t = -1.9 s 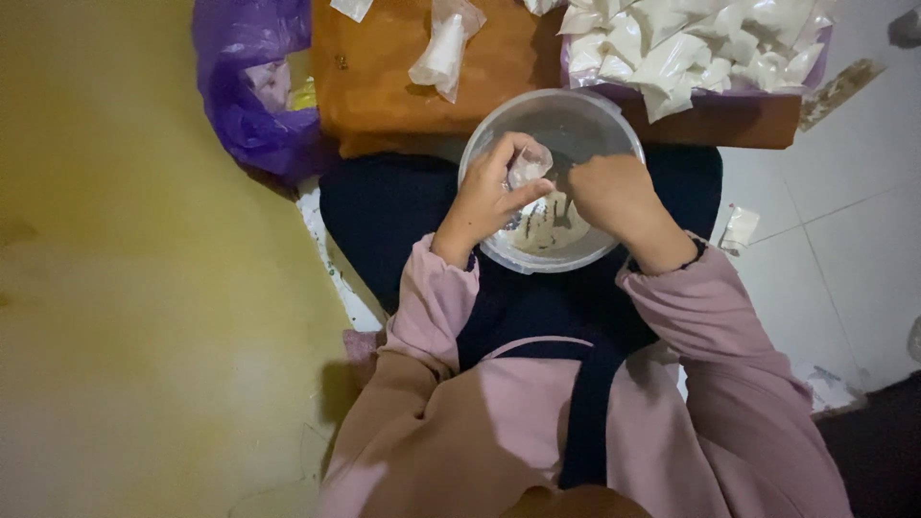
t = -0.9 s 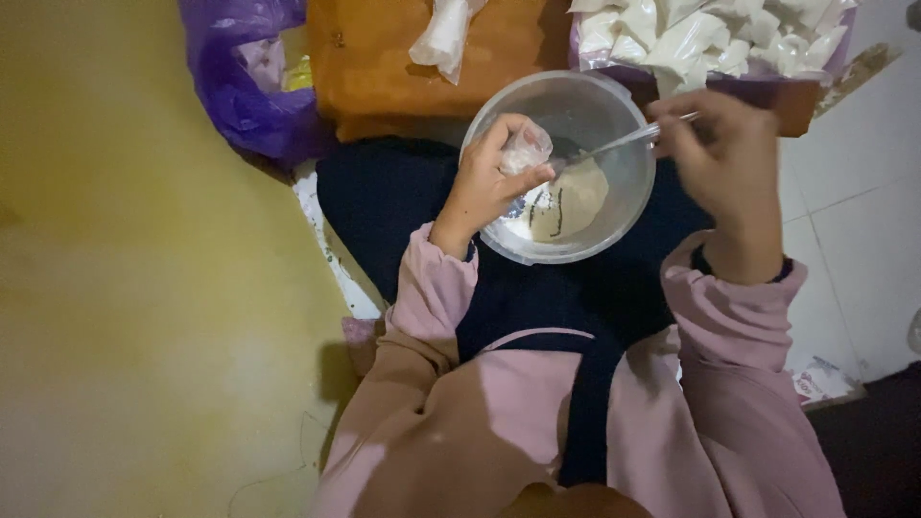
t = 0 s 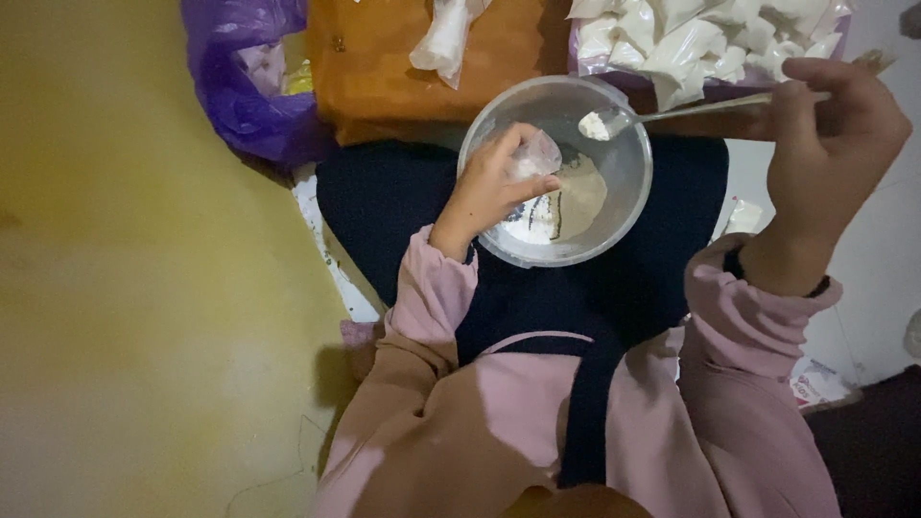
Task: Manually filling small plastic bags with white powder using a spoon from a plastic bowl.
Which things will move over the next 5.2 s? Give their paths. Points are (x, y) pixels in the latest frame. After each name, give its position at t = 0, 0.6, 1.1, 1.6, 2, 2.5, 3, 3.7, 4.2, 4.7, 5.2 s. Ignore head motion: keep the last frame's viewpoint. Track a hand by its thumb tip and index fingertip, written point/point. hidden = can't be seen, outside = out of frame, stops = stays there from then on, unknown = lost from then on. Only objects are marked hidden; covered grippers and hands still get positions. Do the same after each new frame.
small clear plastic bag of white powder: (535, 157) (536, 158) (539, 156) (532, 152) (524, 148) (517, 147) (525, 152) stops
long metal spoon: (694, 111) (688, 117) (621, 148) (608, 160) (674, 125) (566, 173) (568, 184) (575, 197) (575, 202) (556, 209) (563, 173)
left hand: (559, 185)/(541, 145) (559, 186)/(543, 145) (560, 182)/(545, 146) (555, 176)/(541, 139) (547, 159)/(538, 132) (546, 161)/(526, 125) (557, 172)/(532, 131) (560, 172)/(537, 129) (560, 173)/(537, 133) (561, 176)/(539, 134) (558, 182)/(535, 140)
right hand: (793, 76)/(794, 63) (779, 85)/(787, 69) (671, 138)/(663, 136) (646, 155)/(647, 171) (725, 120)/(734, 142) (588, 167)/(577, 175) (583, 170)/(588, 181) (585, 179)/(589, 184) (590, 183)/(591, 191) (570, 202)/(569, 199) (597, 158)/(584, 147)

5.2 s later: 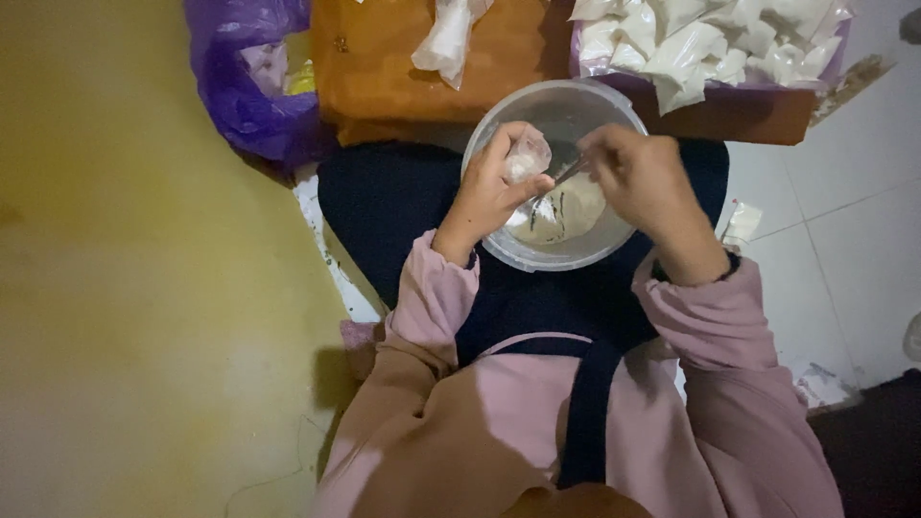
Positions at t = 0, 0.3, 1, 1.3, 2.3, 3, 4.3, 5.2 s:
small clear plastic bag of white powder: (525, 160) (526, 159) (532, 160) (541, 160) (527, 158) (539, 161) (544, 172) (534, 171)
long metal spoon: (564, 176) (636, 133) (689, 123) (702, 113) (673, 128) (568, 188) (562, 215) (628, 147)
left hand: (559, 184)/(536, 142) (555, 181)/(538, 141) (558, 182)/(543, 141) (558, 186)/(547, 143) (559, 177)/(541, 145) (570, 189)/(554, 118) (570, 197)/(555, 158) (559, 192)/(547, 161)
right hand: (597, 161)/(584, 150) (689, 102)/(686, 90) (750, 82)/(749, 81) (785, 86)/(781, 72) (725, 120)/(730, 125) (590, 178)/(591, 182) (574, 202)/(581, 207) (675, 122)/(678, 106)

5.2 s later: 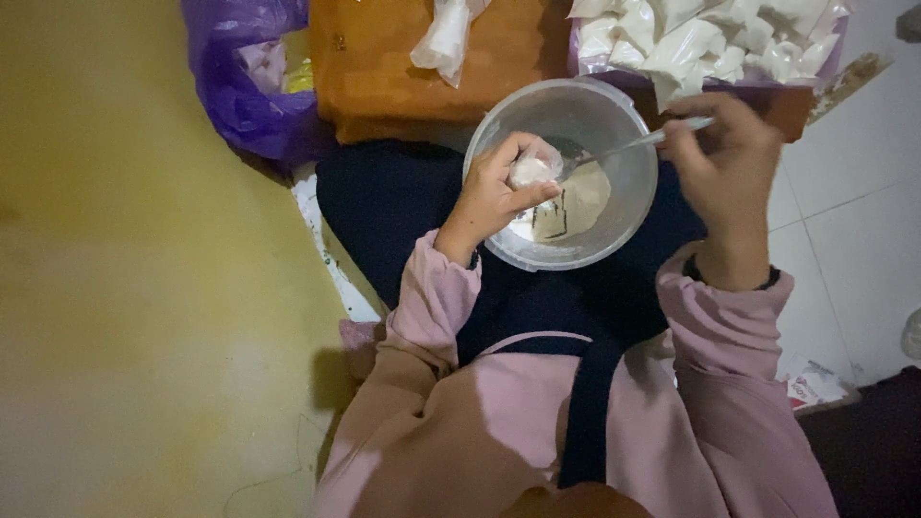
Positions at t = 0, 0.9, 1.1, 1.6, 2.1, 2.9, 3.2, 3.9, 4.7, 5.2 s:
long metal spoon: (627, 145) (698, 123) (703, 122) (707, 124) (698, 128) (648, 168) (624, 153) (578, 152) (576, 148) (582, 177)
left hand: (559, 190)/(547, 159) (556, 195)/(545, 158) (556, 195)/(546, 160) (557, 195)/(547, 163) (557, 188)/(544, 161) (555, 183)/(539, 156) (555, 186)/(545, 161) (569, 190)/(554, 159) (565, 168)/(546, 147) (563, 176)/(545, 153)
right hand: (674, 120)/(677, 104) (775, 105)/(784, 88) (781, 102)/(795, 90) (793, 93)/(804, 90) (785, 106)/(800, 96) (676, 149)/(680, 166) (678, 152)/(660, 141) (597, 139)/(592, 147) (589, 136)/(588, 144) (591, 147)/(594, 161)

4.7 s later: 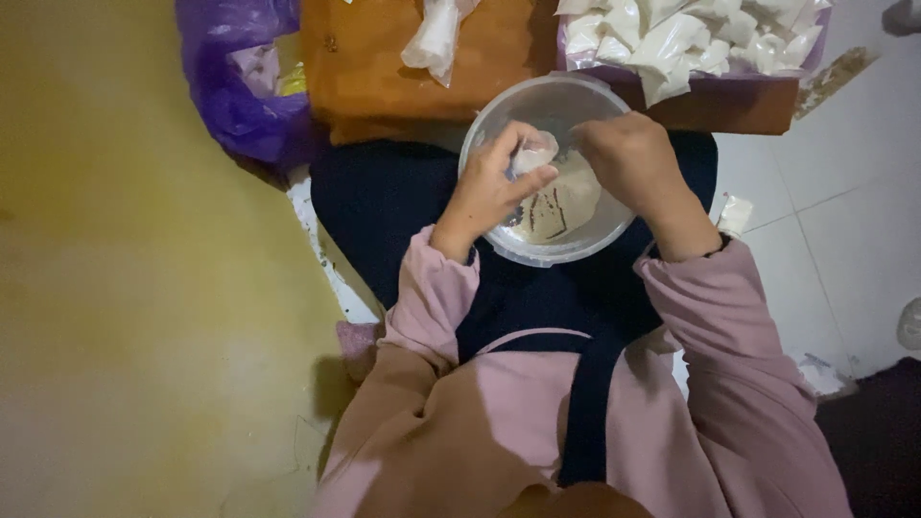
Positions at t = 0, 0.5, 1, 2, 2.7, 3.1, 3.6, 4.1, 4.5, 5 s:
long metal spoon: (571, 145) (578, 175) (577, 191) (611, 154) (673, 127) (667, 124) (593, 169) (654, 158) (567, 170) (551, 198)
left hand: (559, 166)/(541, 145) (557, 174)/(540, 151) (558, 183)/(542, 159) (550, 182)/(535, 159) (553, 185)/(537, 159) (551, 184)/(538, 152) (550, 178)/(540, 153) (544, 171)/(535, 148) (554, 170)/(532, 137) (557, 177)/(535, 147)
right hand: (583, 133)/(582, 141) (587, 145)/(590, 159) (587, 157)/(589, 170) (657, 138)/(661, 113) (731, 102)/(731, 98) (765, 108)/(770, 97) (637, 164)/(633, 180) (690, 142)/(705, 171) (584, 162)/(575, 155) (575, 183)/(579, 195)

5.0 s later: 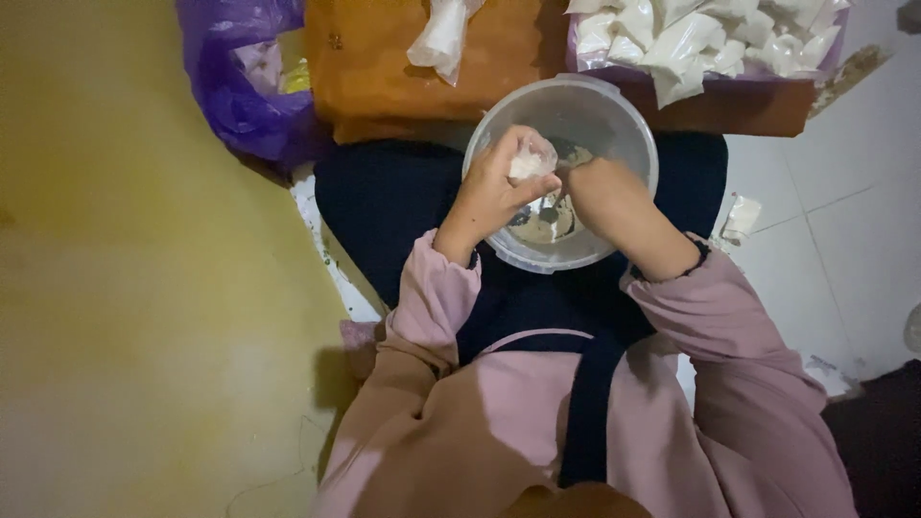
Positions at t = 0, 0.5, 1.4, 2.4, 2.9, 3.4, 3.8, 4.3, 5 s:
long metal spoon: (557, 199) (561, 210) (557, 201) (674, 124) (679, 131) (642, 147) (597, 171) (661, 158) (558, 169)
right hand: (582, 184)/(585, 196) (578, 192)/(582, 202) (559, 193)/(554, 189) (739, 116)/(743, 99) (745, 116)/(753, 99) (698, 130)/(704, 121) (630, 174)/(626, 180) (701, 149)/(709, 166) (576, 169)/(577, 179)

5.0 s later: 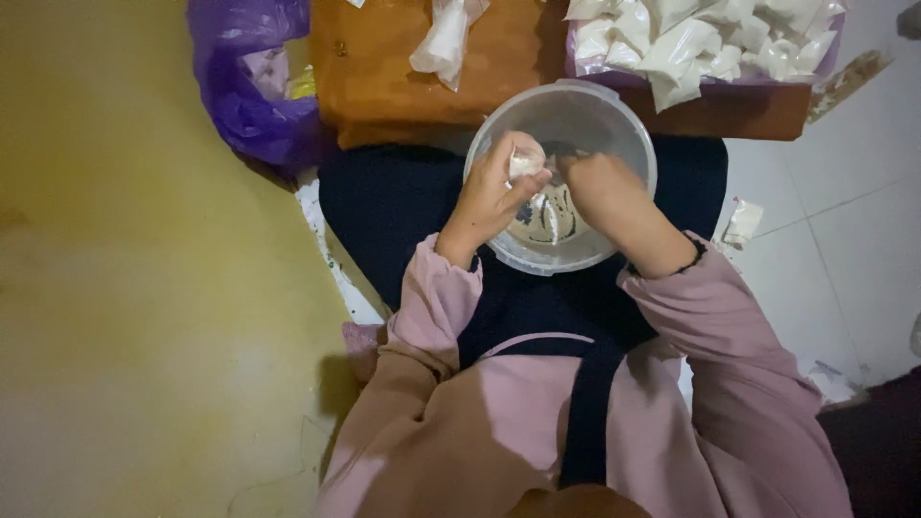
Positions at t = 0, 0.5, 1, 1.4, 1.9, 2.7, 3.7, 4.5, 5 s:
long metal spoon: (557, 171) (558, 188) (556, 203) (553, 211) (553, 203) (649, 123) (592, 175) (565, 164) (564, 191)
left hand: (549, 172)/(537, 155) (557, 178)/(539, 154) (562, 180)/(540, 153) (562, 183)/(542, 155) (561, 184)/(542, 158) (544, 177)/(528, 150) (557, 181)/(545, 159) (556, 178)/(534, 145) (562, 186)/(545, 153)
right hand: (575, 172)/(576, 181) (578, 183)/(587, 198) (575, 199)/(580, 210) (570, 196)/(570, 204) (556, 197)/(552, 200) (709, 114)/(709, 100) (622, 185)/(625, 187) (590, 165)/(578, 167) (579, 179)/(580, 185)

